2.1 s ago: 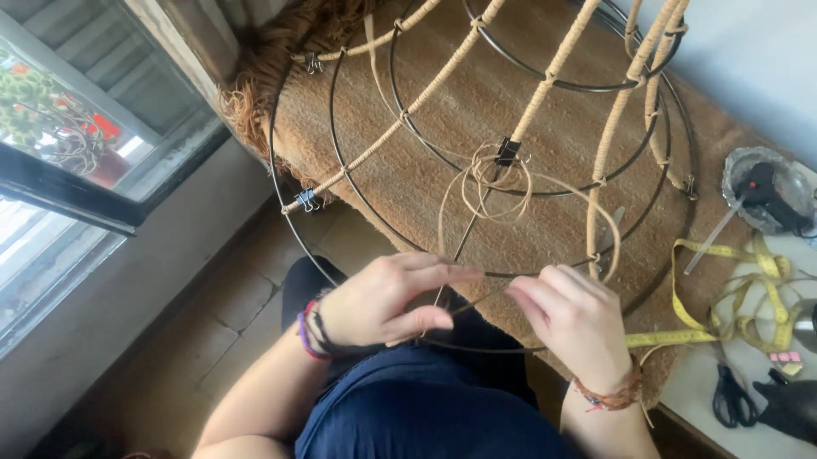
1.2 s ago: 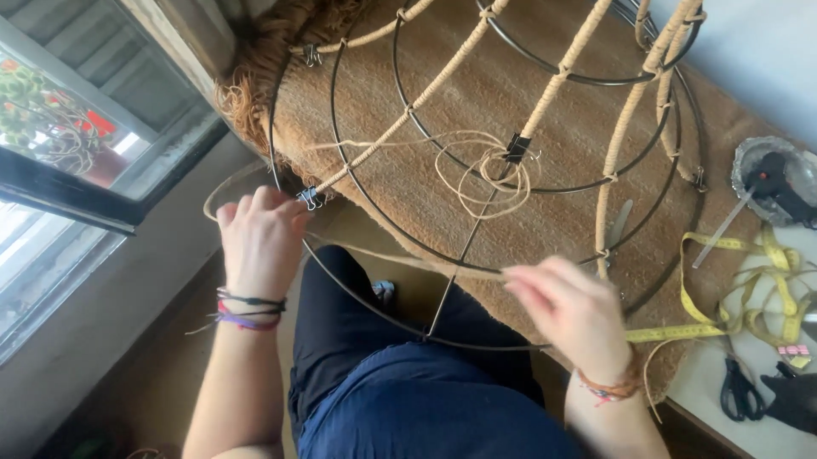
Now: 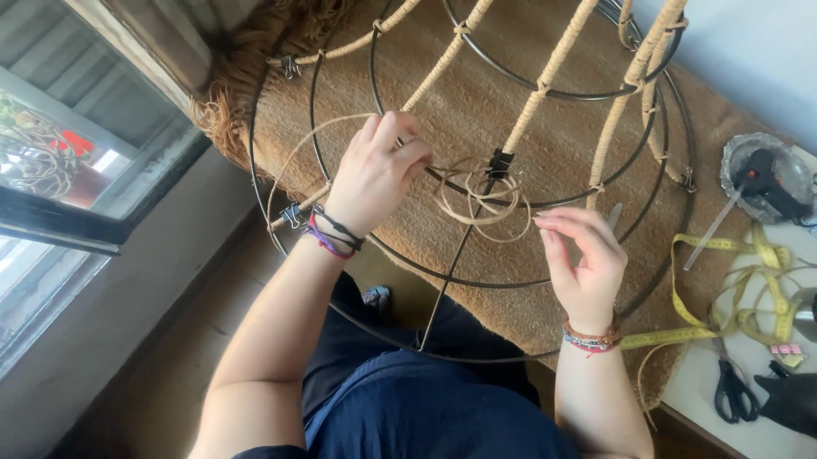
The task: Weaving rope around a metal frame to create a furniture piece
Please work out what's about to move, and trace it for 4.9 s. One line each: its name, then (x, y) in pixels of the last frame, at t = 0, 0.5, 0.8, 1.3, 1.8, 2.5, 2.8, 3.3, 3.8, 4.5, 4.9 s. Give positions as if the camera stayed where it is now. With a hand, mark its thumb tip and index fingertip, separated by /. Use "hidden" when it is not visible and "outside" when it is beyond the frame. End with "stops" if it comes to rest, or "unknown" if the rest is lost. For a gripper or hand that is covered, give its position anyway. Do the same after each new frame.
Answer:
thin tan rope: (480, 201) (484, 198) (483, 213) (463, 202) (482, 208) (466, 205) (466, 193) (490, 214) (483, 208) (479, 210) (469, 201)
left hand: (426, 164)/(423, 156) (450, 160)/(443, 157) (492, 301)/(485, 266) (490, 353)/(496, 310) (440, 305)/(456, 273) (407, 212)/(410, 185) (451, 233)/(440, 218) (396, 224)/(397, 215) (369, 244)/(374, 216) (404, 283)/(417, 268) (401, 231)/(432, 203)
right hand: (544, 225)/(538, 223) (527, 204)/(526, 207) (482, 298)/(485, 291) (503, 327)/(512, 324) (498, 327)/(503, 318) (416, 332)/(406, 300) (463, 309)/(465, 268) (574, 312)/(588, 319) (523, 325)/(532, 318) (510, 323)/(509, 312) (416, 340)/(395, 320)

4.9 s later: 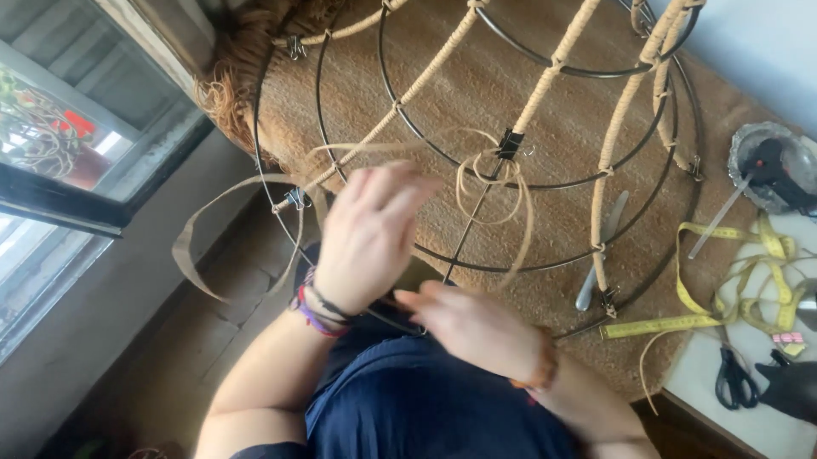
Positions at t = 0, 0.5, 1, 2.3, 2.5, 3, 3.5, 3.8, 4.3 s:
thin tan rope: (475, 179) (464, 172) (491, 193) (474, 188) (470, 182) (467, 179) (468, 178) (427, 201) (426, 195)
left hand: (408, 206)/(440, 178) (477, 214)/(468, 202) (425, 208)/(426, 206) (415, 249)/(414, 242) (464, 288)/(461, 277) (439, 311)/(475, 274) (398, 249)/(397, 247) (386, 249)/(409, 180) (484, 257)/(480, 215)
right hand: (421, 318)/(400, 298) (464, 294)/(452, 283) (585, 286)/(590, 284) (549, 287)/(558, 275) (517, 285)/(519, 272) (495, 293)/(504, 284) (521, 278)/(526, 279) (491, 292)/(494, 287) (515, 259)/(504, 242)

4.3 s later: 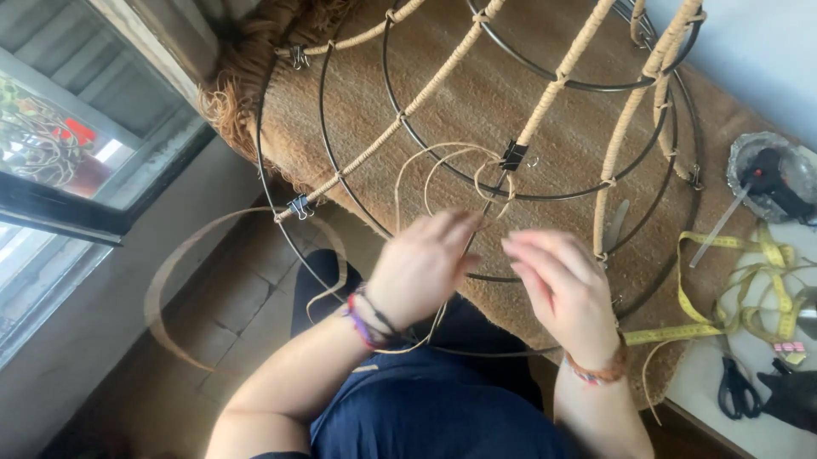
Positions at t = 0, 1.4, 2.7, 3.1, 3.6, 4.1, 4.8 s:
thin tan rope: (426, 198) (420, 141) (390, 201) (399, 205) (418, 190) (446, 197) (443, 233)
left hand: (484, 259)/(480, 217) (472, 297)/(468, 290) (464, 266)/(462, 195) (393, 232)/(399, 231) (487, 228)/(499, 190) (524, 309)/(526, 274) (345, 217)/(350, 195)
right hand: (514, 260)/(503, 244) (498, 284)/(501, 280) (462, 298)/(457, 288) (431, 269)/(429, 264) (491, 205)/(495, 203) (509, 279)/(531, 281) (548, 278)/(556, 276)

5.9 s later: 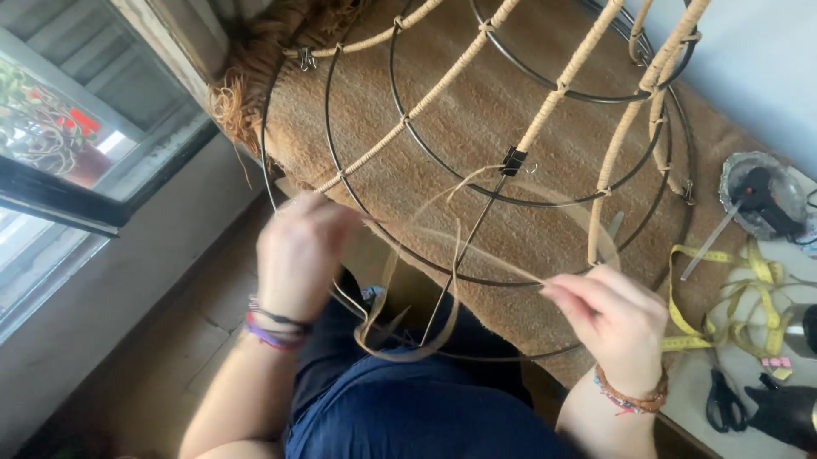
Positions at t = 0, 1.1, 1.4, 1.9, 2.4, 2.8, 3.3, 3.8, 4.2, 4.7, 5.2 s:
thin tan rope: (456, 242) (463, 228) (462, 236) (470, 235) (379, 202) (448, 254) (344, 127) (348, 129) (487, 259) (508, 278) (448, 238)
black binder clip: (513, 161) (513, 161) (513, 161) (513, 161) (526, 174) (653, 179) (643, 147) stops
left hand: (348, 229)/(356, 223) (478, 312)/(475, 236) (252, 191)/(246, 188) (420, 211)/(412, 207) (485, 180)/(478, 184) (486, 185)/(486, 198) (459, 152)/(446, 156) (500, 146)/(489, 142) (437, 157)/(447, 190) (489, 190)/(490, 169) (481, 168)/(492, 184)
right hand: (544, 290)/(553, 278) (479, 299)/(487, 292) (530, 285)/(534, 271) (552, 194)/(556, 164) (517, 188)/(518, 175) (650, 187)/(641, 192) (643, 187)/(654, 183) (524, 184)/(525, 187) (524, 295)/(522, 289) (569, 254)/(585, 240) (474, 309)/(463, 313)

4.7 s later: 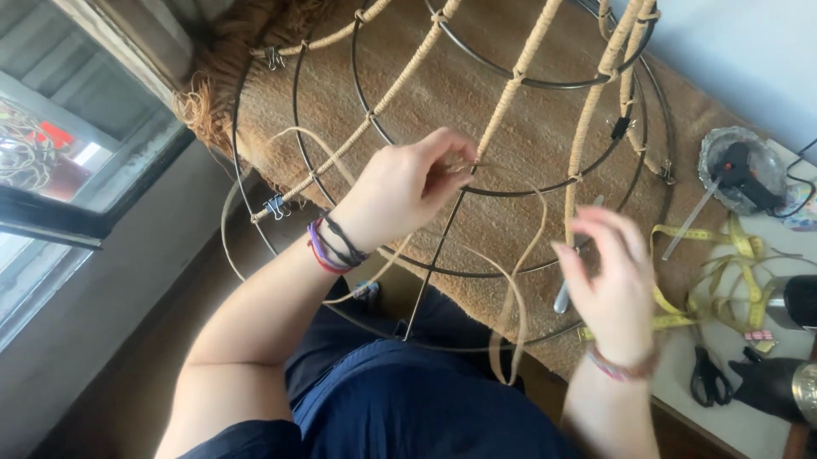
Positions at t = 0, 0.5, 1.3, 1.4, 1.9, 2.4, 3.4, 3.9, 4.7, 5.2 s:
thin tan rope: (492, 265) (430, 228) (425, 235) (422, 233) (397, 253) (460, 269) (473, 253) (456, 268) (511, 260) (491, 247)
left hand: (467, 176)/(468, 155) (458, 155)/(470, 171) (442, 156)/(442, 169) (442, 154)/(441, 171) (450, 146)/(437, 154) (487, 125)/(477, 132) (443, 169)/(440, 166) (470, 149)/(465, 148) (434, 183)/(434, 169) (437, 178)/(438, 167)
right hand: (555, 237)/(570, 221) (462, 297)/(451, 303) (528, 256)/(546, 239) (519, 213)/(514, 203) (495, 162)/(506, 138) (504, 155)/(504, 160) (510, 192)/(498, 192) (489, 179)/(491, 190) (619, 305)/(616, 292) (518, 181)/(531, 152)

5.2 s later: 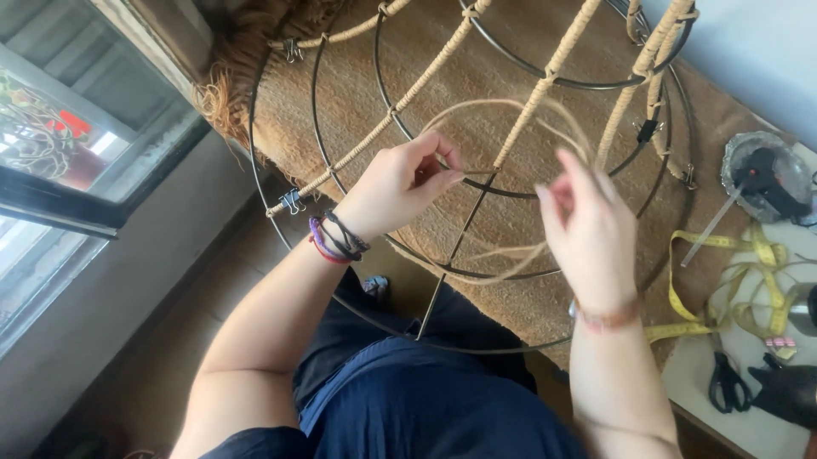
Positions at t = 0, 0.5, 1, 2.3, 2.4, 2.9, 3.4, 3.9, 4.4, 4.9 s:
thin tan rope: (511, 249) (490, 269) (482, 265) (534, 153) (536, 153) (554, 210) (506, 239) (500, 244) (533, 232) (517, 258)
left hand: (458, 176)/(459, 165) (464, 144)/(459, 147) (504, 144)/(499, 111) (479, 180)/(482, 202) (483, 178)/(486, 202) (475, 175)/(480, 197) (458, 166)/(445, 173) (511, 130)/(500, 113) (456, 193)/(459, 197) (462, 184)/(460, 180)
right hand: (541, 181)/(556, 152) (531, 184)/(522, 185) (527, 178)/(528, 178) (536, 238)/(550, 191) (507, 196)/(518, 168) (438, 305)/(434, 264) (531, 180)/(519, 175) (522, 185)/(528, 184) (576, 328)/(585, 327) (512, 197)/(509, 192)

